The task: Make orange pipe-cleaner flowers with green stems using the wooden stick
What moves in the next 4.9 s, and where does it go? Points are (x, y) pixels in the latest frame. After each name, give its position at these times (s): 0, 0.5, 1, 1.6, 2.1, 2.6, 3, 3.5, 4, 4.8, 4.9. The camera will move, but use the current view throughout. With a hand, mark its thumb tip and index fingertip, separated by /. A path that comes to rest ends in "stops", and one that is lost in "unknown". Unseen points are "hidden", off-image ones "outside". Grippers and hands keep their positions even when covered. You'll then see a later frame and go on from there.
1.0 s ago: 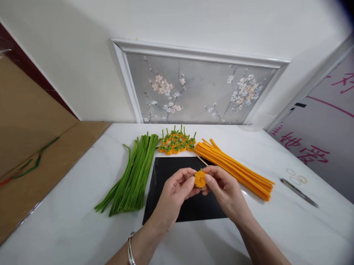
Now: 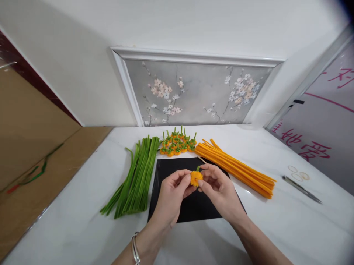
orange pipe-cleaner flower with green stem: (196, 178) (192, 176) (188, 170) (186, 180) (187, 176) (189, 175) (198, 165) (193, 177) (195, 182) stops
left hand: (194, 173)/(194, 174) (192, 174)/(192, 173) (181, 170)/(185, 167) (188, 176)/(191, 174) (183, 168)/(193, 173) (181, 170)/(192, 174) (195, 180)/(196, 173) (196, 182)/(195, 192) (199, 184)/(201, 192) (192, 181)/(201, 177) (188, 179)/(196, 170)
right hand: (199, 180)/(200, 168) (206, 174)/(201, 164) (202, 176)/(195, 179) (201, 179)/(192, 182) (201, 178)/(193, 180) (200, 178)/(193, 180) (195, 181)/(194, 191) (187, 187)/(189, 200) (192, 190)/(194, 198) (200, 181)/(201, 183) (201, 179)/(201, 182)

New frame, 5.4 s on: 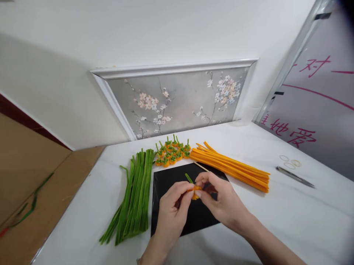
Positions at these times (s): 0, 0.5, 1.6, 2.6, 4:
orange pipe-cleaner flower with green stem: (195, 191) (195, 190) (192, 192) (186, 184) (180, 188)
left hand: (191, 192)/(196, 188) (190, 193)/(193, 191) (189, 186)/(188, 184) (180, 183)/(181, 179) (187, 188)/(185, 182)
right hand: (200, 190)/(196, 185) (198, 188)/(196, 187) (192, 187)/(195, 186) (194, 193)/(189, 193) (190, 186)/(192, 191)

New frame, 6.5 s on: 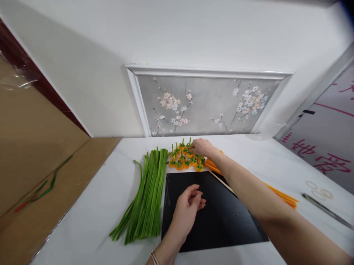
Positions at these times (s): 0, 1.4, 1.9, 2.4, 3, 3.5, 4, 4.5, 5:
right hand: (191, 149)/(191, 145) (226, 193)/(218, 198) (222, 176)/(218, 181) (220, 141)/(214, 145) (234, 174)/(229, 174) (229, 172)/(227, 173) (230, 173)/(228, 172) (230, 171)/(227, 172) (246, 163)/(236, 162)

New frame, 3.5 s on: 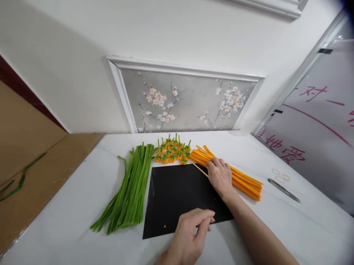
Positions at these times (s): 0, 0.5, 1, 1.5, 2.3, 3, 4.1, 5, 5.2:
orange pipe cleaner: hidden hidden hidden (230, 167) (205, 200) (172, 211) (176, 212) (174, 214) (173, 214)
orange pipe cleaner: hidden hidden hidden (230, 167) (208, 202) (186, 170) (185, 174) hidden hidden
left hand: (209, 218)/(220, 216) (207, 215)/(216, 213) (206, 212)/(212, 211) (205, 213)/(212, 211) (185, 169)/(186, 169) (186, 171)/(186, 173) (186, 174)/(187, 179) (183, 172)/(182, 182) (183, 171)/(184, 181)
right hand: (209, 166)/(208, 167) (211, 166)/(209, 165) (210, 165)/(207, 166) (222, 156)/(215, 156) (189, 183)/(187, 190) (189, 171)/(184, 171) (185, 174)/(181, 173) (190, 178)/(178, 177) (191, 178)/(179, 176)

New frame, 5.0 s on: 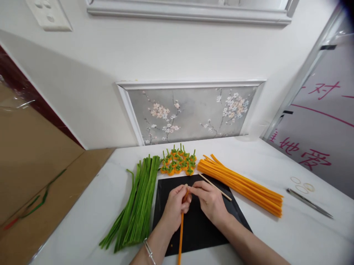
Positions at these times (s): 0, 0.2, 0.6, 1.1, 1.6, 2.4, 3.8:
orange pipe cleaner: (181, 230) (181, 231) (180, 227) (179, 237) (179, 233) (178, 236) (168, 239)
left hand: (190, 184)/(189, 194) (189, 183)/(191, 193) (196, 189)/(196, 196) (196, 196)/(200, 199) (195, 191)/(199, 196) (195, 190)/(197, 201) (198, 198)/(197, 207)
right hand: (197, 190)/(185, 189) (198, 190)/(186, 188) (200, 188)/(190, 187) (196, 190)/(195, 195) (200, 188)/(192, 187) (202, 190)/(192, 187) (202, 192)/(199, 199)

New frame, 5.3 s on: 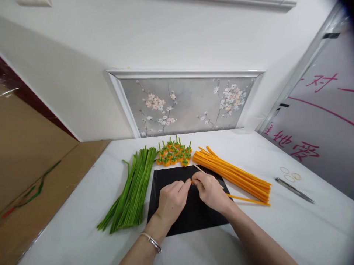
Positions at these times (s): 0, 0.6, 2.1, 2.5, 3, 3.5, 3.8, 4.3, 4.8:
orange pipe cleaner: (185, 186) (182, 186) (165, 223) (166, 224) (181, 187) (164, 222) (186, 185) stops
orange pipe cleaner: (231, 197) (237, 199) (234, 189) (232, 190) (231, 189) (229, 185) (230, 188) (237, 199) (230, 188)
left hand: (187, 185)/(193, 184) (192, 184)/(194, 181) (191, 184)/(193, 187) (190, 183)/(191, 189) (188, 185)/(190, 191) (190, 185)/(188, 192) (185, 186)/(191, 191) (186, 185)/(190, 187) (186, 186)/(190, 188)

